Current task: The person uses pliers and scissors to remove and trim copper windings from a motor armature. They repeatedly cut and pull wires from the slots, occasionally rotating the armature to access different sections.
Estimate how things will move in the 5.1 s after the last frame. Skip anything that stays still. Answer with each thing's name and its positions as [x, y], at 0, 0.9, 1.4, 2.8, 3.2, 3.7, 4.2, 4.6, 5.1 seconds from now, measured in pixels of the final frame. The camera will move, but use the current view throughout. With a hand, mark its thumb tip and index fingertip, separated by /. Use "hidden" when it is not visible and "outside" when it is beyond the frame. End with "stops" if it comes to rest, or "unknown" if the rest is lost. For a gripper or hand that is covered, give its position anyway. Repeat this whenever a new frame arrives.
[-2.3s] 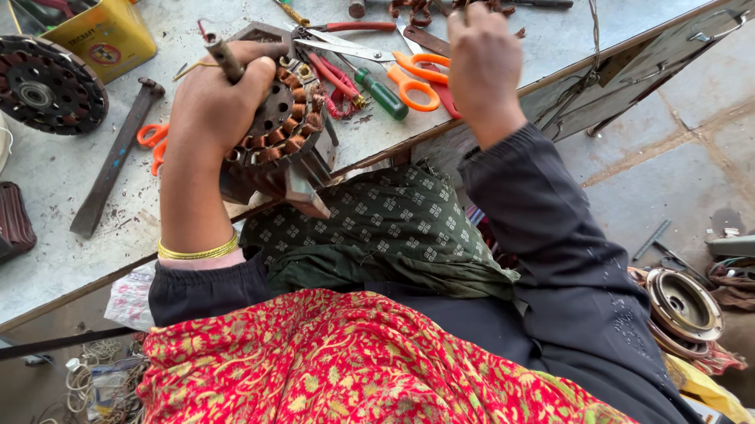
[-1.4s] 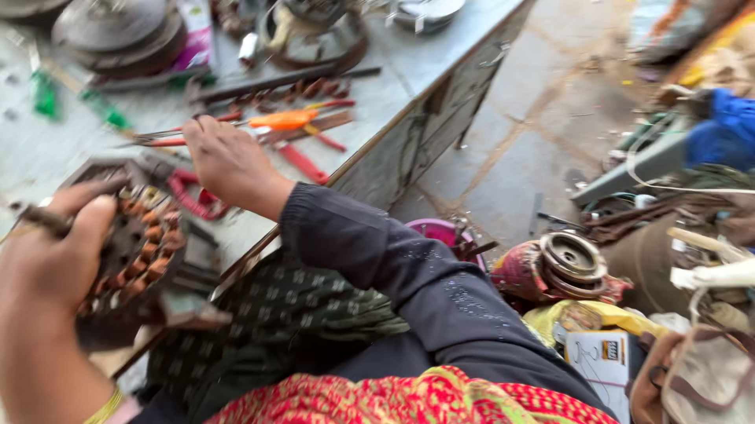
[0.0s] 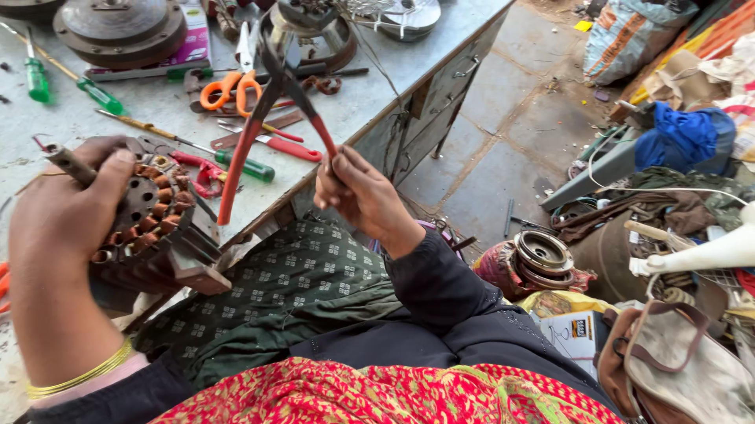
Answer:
red-handled cutting pliers: [278, 100] [280, 261] [290, 270] [231, 279] [213, 279] [200, 266] [220, 249] [208, 248] [217, 245]
copper-wound armature with shaft: [127, 206] [101, 199] [101, 199] [101, 199] [101, 199] [114, 199] [133, 195] stops
left hand: [121, 162]/[120, 152] [253, 279]/[261, 277] [270, 303]/[270, 262] [296, 300]/[253, 256] [97, 302]/[101, 256] [105, 164]/[59, 115] [113, 142]/[131, 168] [117, 146]/[118, 181] [123, 148]/[118, 164]
right hand: [340, 153]/[327, 166] [344, 306]/[284, 264] [329, 359]/[255, 281] [295, 314]/[257, 290] [281, 287]/[255, 276] [269, 260]/[256, 270] [281, 268]/[268, 232] [257, 267]/[264, 254] [267, 273]/[259, 258]

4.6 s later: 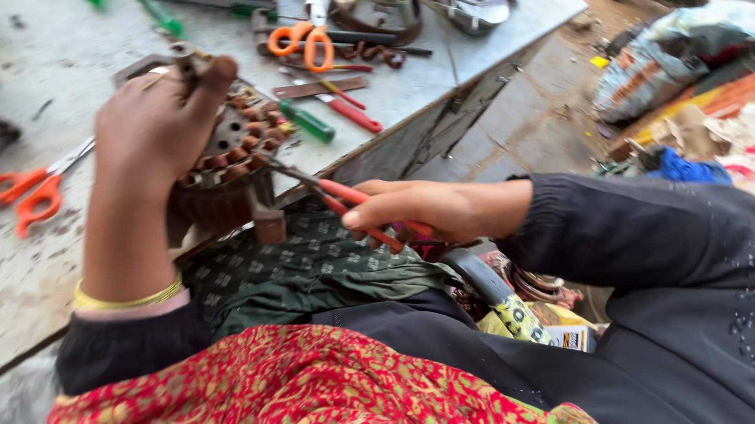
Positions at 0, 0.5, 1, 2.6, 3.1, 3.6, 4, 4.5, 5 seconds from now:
red-handled cutting pliers: [324, 191] [325, 190] [320, 189] [331, 200] [328, 192] [326, 190] [319, 188] [349, 216] [370, 252]
left hand: [230, 71]/[197, 110] [240, 74]/[206, 93] [244, 76]/[217, 82] unknown
right hand: [355, 221]/[336, 213] [353, 231]/[331, 217] [337, 219]/[335, 226] [342, 235]/[334, 230] [350, 220]/[328, 225] [336, 227]/[319, 214] [340, 222]/[330, 226] [368, 254]/[359, 252] [392, 289]/[376, 277]

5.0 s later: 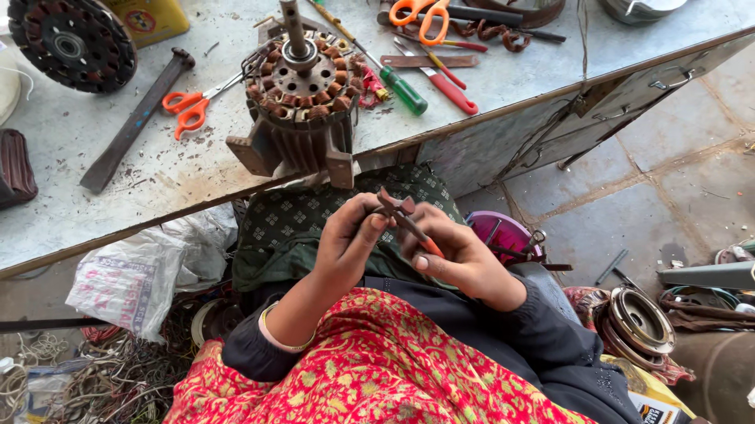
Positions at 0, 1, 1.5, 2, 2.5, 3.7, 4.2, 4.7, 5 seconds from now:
red-handled cutting pliers: [407, 224] [416, 259] [396, 314] [392, 320] [398, 325] [403, 300] [353, 296] [348, 284] [362, 280]
left hand: [383, 213]/[393, 212] [399, 266]/[403, 210] [351, 355]/[355, 314] [362, 350]/[360, 342] [353, 323]/[357, 313] [339, 276]/[341, 263] unknown
right hand: [415, 265]/[407, 251] [403, 304]/[392, 226] [390, 319]/[414, 242] [392, 328]/[397, 256] [415, 373]/[368, 290] [437, 328]/[358, 320] [382, 336]/[345, 290] [376, 335]/[348, 277] [381, 333]/[360, 268]

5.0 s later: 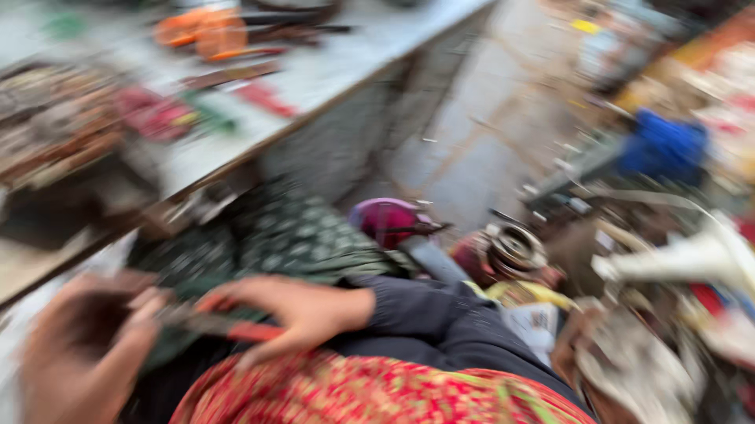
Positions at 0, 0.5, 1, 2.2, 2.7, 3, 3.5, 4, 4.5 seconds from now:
red-handled cutting pliers: [212, 323] [248, 237] [231, 194] [223, 197] [221, 198] [228, 198] [220, 197] [224, 200] [226, 195]
copper-wound armature with shaft: [53, 124] [53, 124] [82, 132] [98, 135] [93, 130] [94, 129] [93, 128] [91, 131] [86, 130]
left hand: [155, 309]/[141, 282] [30, 271]/[1, 234] [63, 85]/[9, 40] [102, 81]/[105, 90] [106, 81]/[105, 87] [110, 81]/[106, 86] [113, 81]/[111, 83] stops
right hand: [247, 370]/[209, 311] [261, 284]/[238, 232] [243, 228]/[233, 199] [232, 235]/[223, 215] [227, 235]/[214, 217] [231, 232]/[224, 215] [230, 227]/[214, 214] [230, 224]/[218, 213] [232, 218]/[235, 220]

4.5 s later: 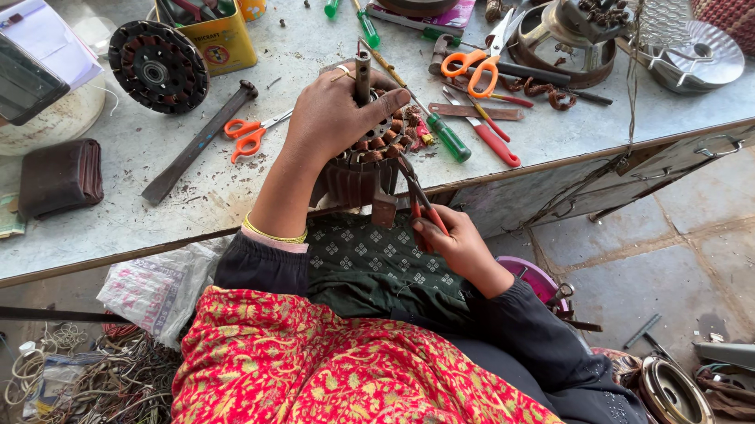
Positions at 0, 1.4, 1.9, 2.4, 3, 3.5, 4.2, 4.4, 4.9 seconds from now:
copper-wound armature with shaft: [363, 125] [380, 128] [379, 127] [378, 127] [379, 128] [377, 129] [372, 126] stops
left hand: [410, 100]/[392, 94] [419, 106]/[399, 94] [416, 106]/[397, 95] [415, 107]/[396, 96] [417, 114]/[396, 91] stops
right hand: [417, 224]/[415, 225] [408, 232]/[400, 224] [413, 232]/[403, 229] [413, 234]/[403, 229] [414, 231]/[408, 232] [418, 241]/[403, 231] [420, 232]/[410, 227] stops

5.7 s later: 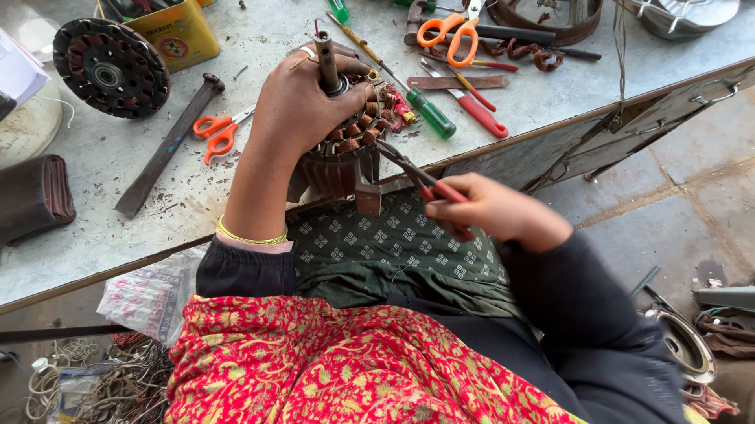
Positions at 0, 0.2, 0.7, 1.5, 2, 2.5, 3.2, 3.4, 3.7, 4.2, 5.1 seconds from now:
red-handled cutting pliers: [422, 183] [427, 180] [413, 185] [376, 193] [387, 208] [488, 148] [485, 66] [498, 61] stops
copper-wound armature with shaft: [341, 112] [343, 115] [347, 117] [344, 123] [344, 118] [341, 111] [334, 117] [335, 120] [337, 117] [332, 117] [322, 116]
flat rusty metal strip: [458, 81] [458, 81] [458, 81] [458, 81] [458, 81] [458, 81] [458, 81] [458, 81] [443, 75] [434, 81] [480, 129]
left hand: [369, 92]/[359, 70] [364, 94]/[366, 71] [368, 96]/[370, 73] [367, 105]/[372, 77] [367, 102]/[371, 80] [365, 97]/[368, 71] [353, 95]/[354, 72] [354, 97]/[355, 74] [354, 95]/[357, 70] [351, 97]/[353, 73] [342, 93]/[339, 68]
right hand: [425, 215]/[428, 217] [432, 211]/[433, 218] [392, 200]/[396, 184] [386, 217]/[381, 204] [400, 234]/[393, 212] [468, 169]/[485, 128] [444, 98]/[480, 58] [445, 100]/[477, 57] [444, 81]/[438, 80] [428, 80]/[420, 70] [521, 86]/[520, 76]

